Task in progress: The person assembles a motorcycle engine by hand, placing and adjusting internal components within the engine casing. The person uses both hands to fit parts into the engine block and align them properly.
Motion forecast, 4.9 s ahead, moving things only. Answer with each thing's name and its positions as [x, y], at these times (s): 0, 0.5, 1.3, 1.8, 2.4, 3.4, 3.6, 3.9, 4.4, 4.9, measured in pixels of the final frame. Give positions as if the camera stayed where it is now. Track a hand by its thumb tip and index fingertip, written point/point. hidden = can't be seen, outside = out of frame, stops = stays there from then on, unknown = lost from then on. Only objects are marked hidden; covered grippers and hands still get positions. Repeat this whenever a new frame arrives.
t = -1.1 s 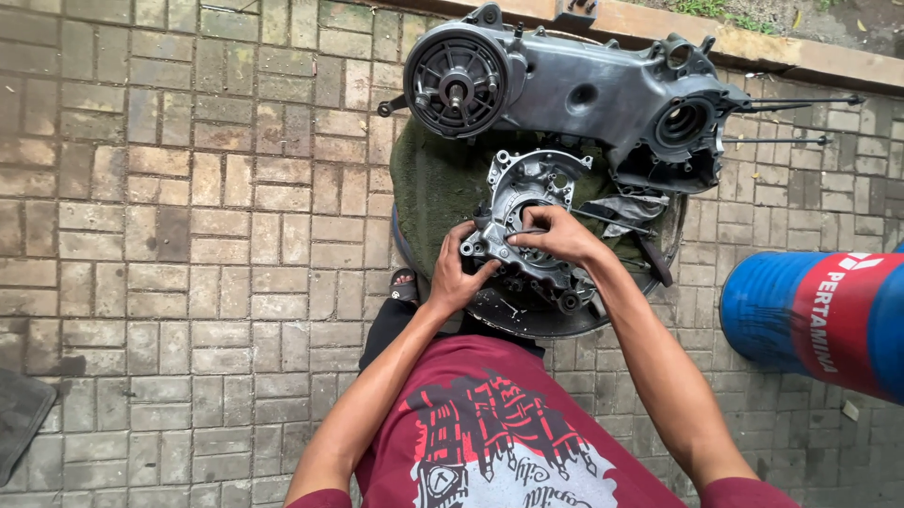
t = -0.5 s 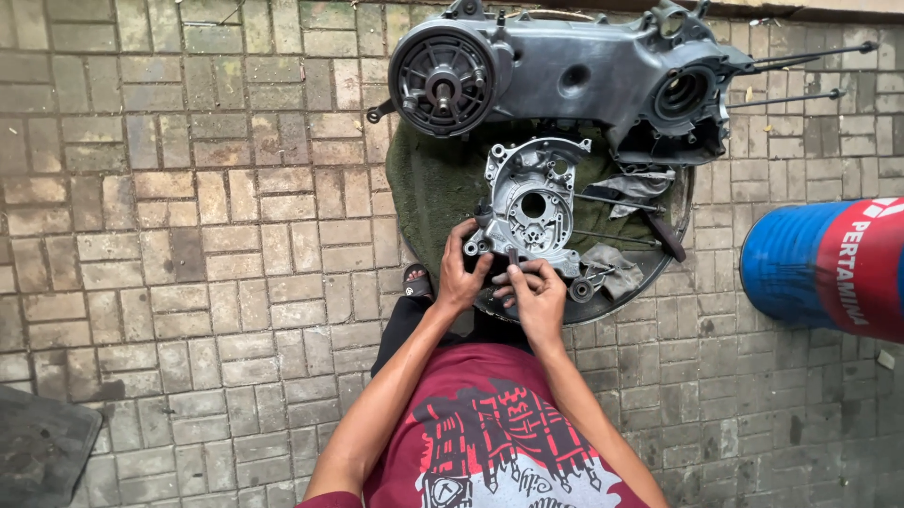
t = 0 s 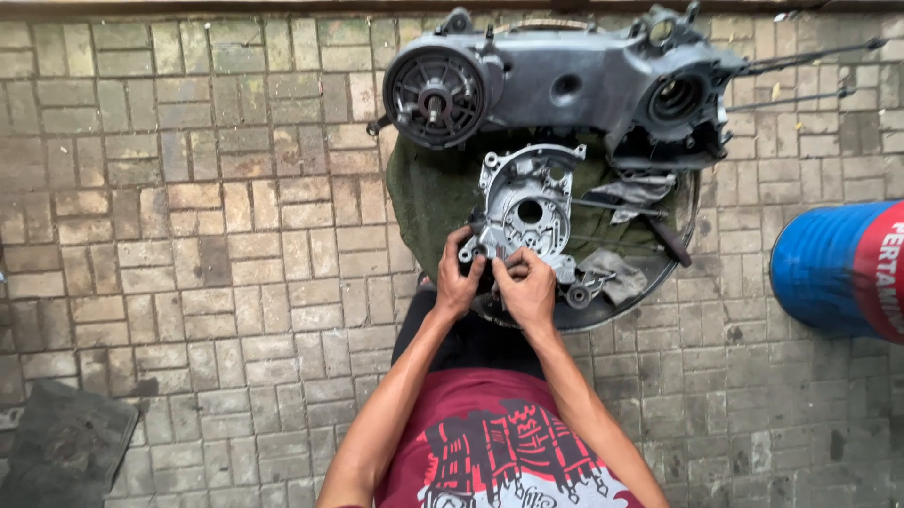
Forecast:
small dark sanding stone: [510, 264] [505, 260] [502, 257] [502, 256] [524, 276] [502, 270] [522, 270] [508, 267] [503, 265] [539, 274]
left hand: [484, 258]/[472, 231] [483, 254]/[473, 227] [488, 244]/[476, 215] stops
right hand: [498, 261]/[504, 269] [510, 266]/[499, 264] [501, 256]/[513, 260] [499, 257]/[512, 266] [523, 281]/[526, 279] [497, 263]/[498, 263] [523, 268]/[517, 268] [501, 263]/[505, 266] [500, 255]/[506, 262] [537, 266]/[534, 266]

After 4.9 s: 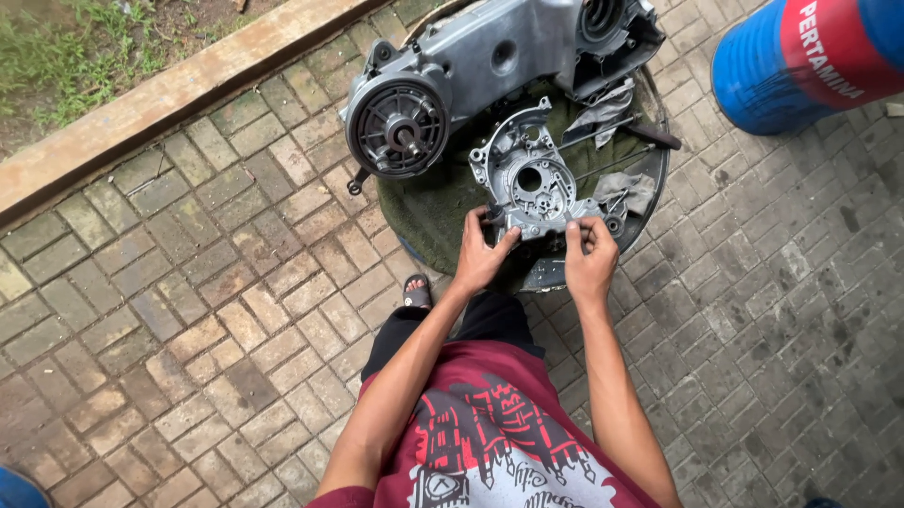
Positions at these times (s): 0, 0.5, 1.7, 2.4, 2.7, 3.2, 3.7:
small dark sanding stone: [581, 230] [545, 241] [561, 236] [578, 234] [539, 229] [536, 224] [547, 224]
left hand: [517, 231]/[491, 212] [518, 232]/[491, 214] [518, 230]/[492, 213] [497, 228]/[494, 220] stops
right hand: [575, 224]/[572, 226] [537, 240]/[541, 241] [545, 240]/[545, 232] [561, 243]/[561, 233] [523, 237]/[528, 228] [528, 231]/[536, 218] [535, 238]/[544, 226]

